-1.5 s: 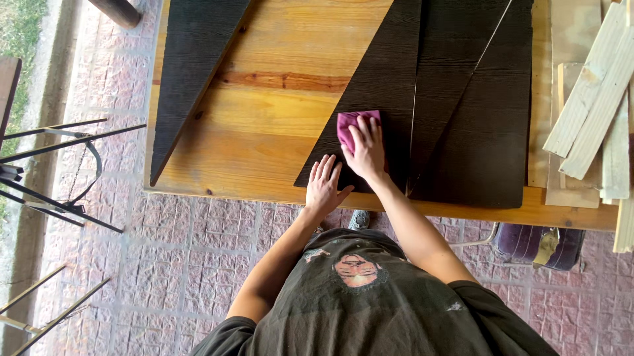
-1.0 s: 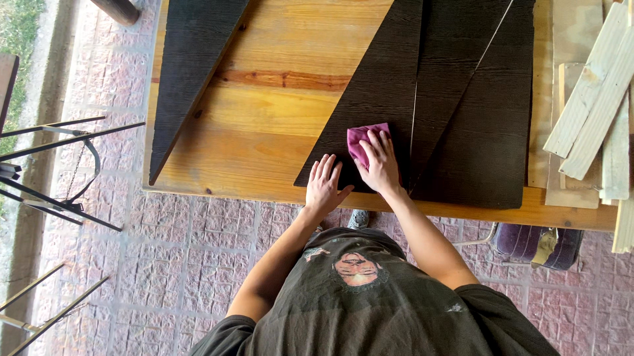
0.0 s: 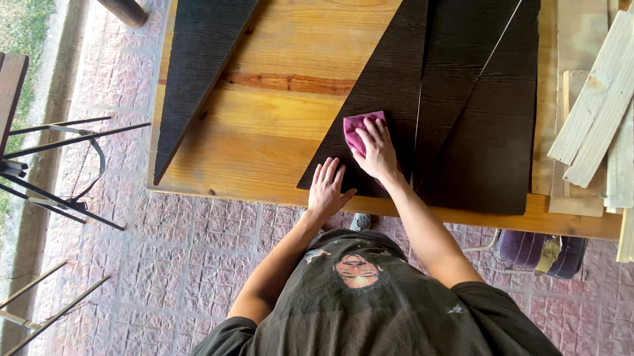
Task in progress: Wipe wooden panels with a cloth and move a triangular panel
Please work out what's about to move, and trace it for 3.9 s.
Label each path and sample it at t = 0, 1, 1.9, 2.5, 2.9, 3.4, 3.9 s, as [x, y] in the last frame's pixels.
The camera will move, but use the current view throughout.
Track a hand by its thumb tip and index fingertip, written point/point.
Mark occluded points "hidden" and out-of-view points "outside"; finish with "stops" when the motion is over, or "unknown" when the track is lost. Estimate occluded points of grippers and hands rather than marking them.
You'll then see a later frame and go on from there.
magenta cloth: [364, 130] [380, 129] [394, 130] [395, 133] [396, 126] [392, 129] [388, 112]
left hand: [358, 190]/[345, 165] [358, 191]/[345, 165] [358, 190]/[346, 164] [358, 184]/[347, 162] [375, 173]/[359, 145] [375, 174]/[359, 146] [368, 165]/[356, 146]
right hand: [353, 149]/[356, 128] [362, 142]/[372, 123] [375, 144]/[386, 124] [375, 149]/[386, 128] [378, 143]/[388, 119] [378, 148]/[384, 126] [370, 130]/[379, 107]

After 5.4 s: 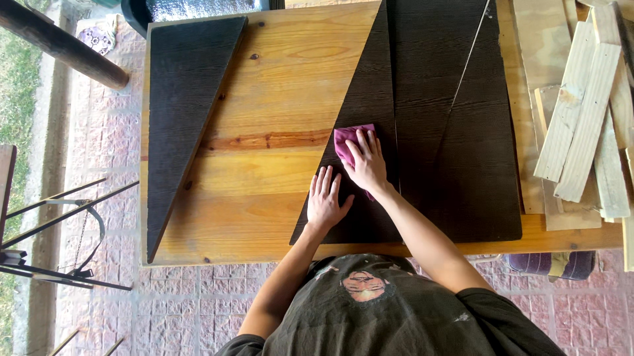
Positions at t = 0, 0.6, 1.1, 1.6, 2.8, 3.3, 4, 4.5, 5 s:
magenta cloth: [354, 142] [351, 150] [344, 145] [359, 133] [367, 132] [371, 146] [356, 122] [367, 119] [369, 126]
left hand: [354, 197]/[340, 174] [354, 198]/[339, 174] [354, 198]/[340, 173] [355, 197]/[339, 174] [353, 195]/[338, 172] [361, 186]/[347, 160] [363, 172]/[353, 150] stops
right hand: [342, 159]/[346, 140] [345, 170]/[343, 151] [336, 165]/[336, 146] [347, 149]/[351, 129] [351, 144]/[359, 126] [357, 161]/[364, 142] [347, 140]/[349, 123] [356, 132]/[360, 116] [360, 143]/[363, 126]

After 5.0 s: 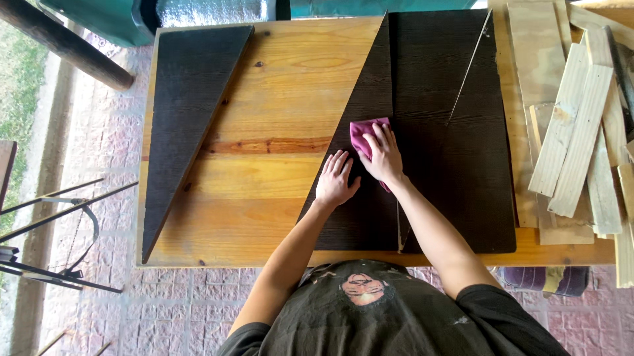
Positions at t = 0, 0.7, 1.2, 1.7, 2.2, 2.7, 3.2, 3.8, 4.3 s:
magenta cloth: [369, 134] [352, 134] [358, 115] [367, 128] [351, 116] [369, 125] [353, 118] [372, 111] [362, 121]
right hand: [359, 151]/[363, 134] [356, 150]/[348, 137] [353, 135]/[352, 116] [361, 147]/[361, 129] [345, 134]/[345, 117] [363, 141]/[363, 124] [347, 136]/[346, 119] [363, 127]/[365, 109] [359, 140]/[357, 123]

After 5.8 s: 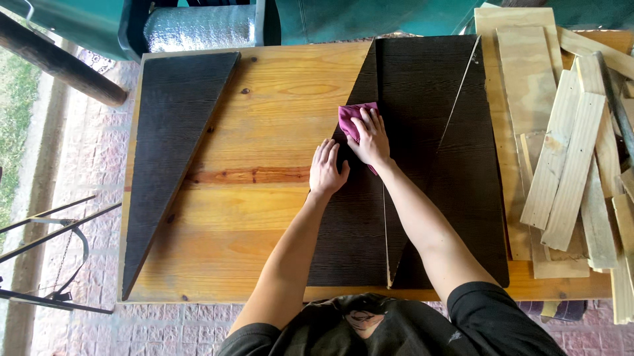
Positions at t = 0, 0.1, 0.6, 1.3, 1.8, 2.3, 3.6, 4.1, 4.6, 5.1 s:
magenta cloth: [357, 119] [358, 119] [363, 114] [358, 125] [355, 108] [358, 114] [359, 102] [358, 84] [367, 76] [362, 83]
left hand: [346, 160]/[339, 143] [351, 162]/[346, 145] [352, 162]/[348, 146] [350, 165]/[347, 150] [347, 161]/[345, 148] [344, 165]/[342, 153] [358, 140]/[354, 118] stops
right hand: [348, 135]/[351, 116] [349, 136]/[351, 118] [357, 132]/[357, 114] [354, 145]/[353, 128] [347, 127]/[350, 111] [354, 133]/[356, 118] [358, 118]/[357, 106] [355, 104]/[357, 87] [370, 95]/[366, 78] [366, 107]/[360, 88]

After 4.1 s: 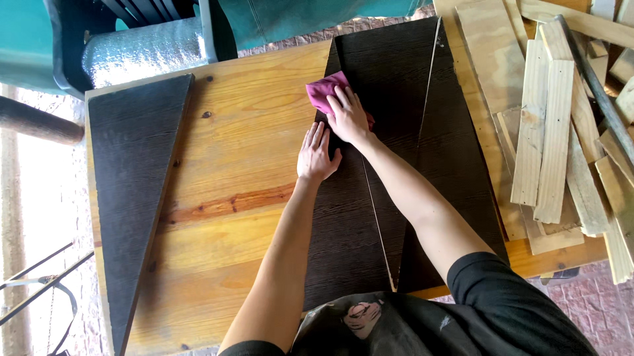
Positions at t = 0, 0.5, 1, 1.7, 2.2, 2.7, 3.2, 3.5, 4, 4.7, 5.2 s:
magenta cloth: [328, 92] [335, 82] [332, 91] [327, 94] [321, 71] [324, 62] [319, 68] [324, 48] [309, 72] [314, 48] [305, 93]
left hand: [340, 149]/[329, 128] [340, 149]/[330, 126] [339, 149]/[329, 129] [338, 134]/[324, 118] [346, 128]/[328, 111] [346, 127]/[329, 111] [345, 130]/[327, 114] [344, 129]/[327, 114] [342, 131]/[325, 115] [340, 132]/[324, 117] [340, 137]/[326, 121]
right hand: [328, 113]/[327, 95] [342, 101]/[334, 84] [340, 115]/[331, 97] [339, 117]/[326, 101] [333, 91]/[318, 75] [336, 81]/[324, 65] [332, 89]/[320, 72] [331, 70]/[323, 51] [323, 88]/[309, 75] [323, 69]/[313, 52] [320, 112]/[304, 98]

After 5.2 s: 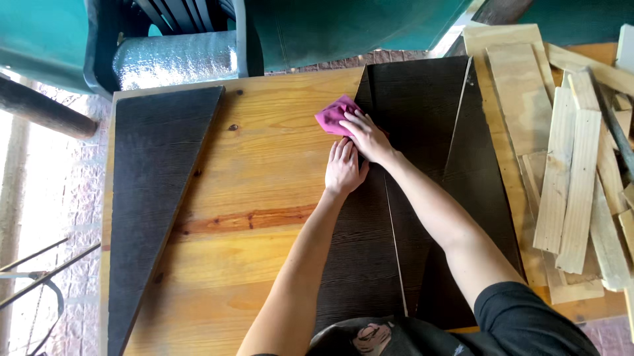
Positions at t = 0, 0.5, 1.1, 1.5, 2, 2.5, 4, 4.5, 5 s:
magenta cloth: [338, 116] [347, 135] [369, 188] [377, 233] [401, 268] [418, 275] outside [628, 274] [632, 276]
left hand: [369, 161]/[356, 145] [362, 179]/[364, 168] [366, 244]/[371, 233] [368, 271]/[364, 254] [376, 289]/[367, 271] [396, 293]/[392, 273] [564, 292]/[570, 270] [578, 286]/[580, 257] [584, 288]/[595, 263]
right hand: [350, 135]/[337, 121] [360, 156]/[347, 141] [385, 205]/[372, 194] [396, 251]/[383, 238] [422, 285]/[408, 275] [435, 300]/[423, 285] [632, 322]/outside [612, 297]/[623, 284] [610, 297]/[626, 284]

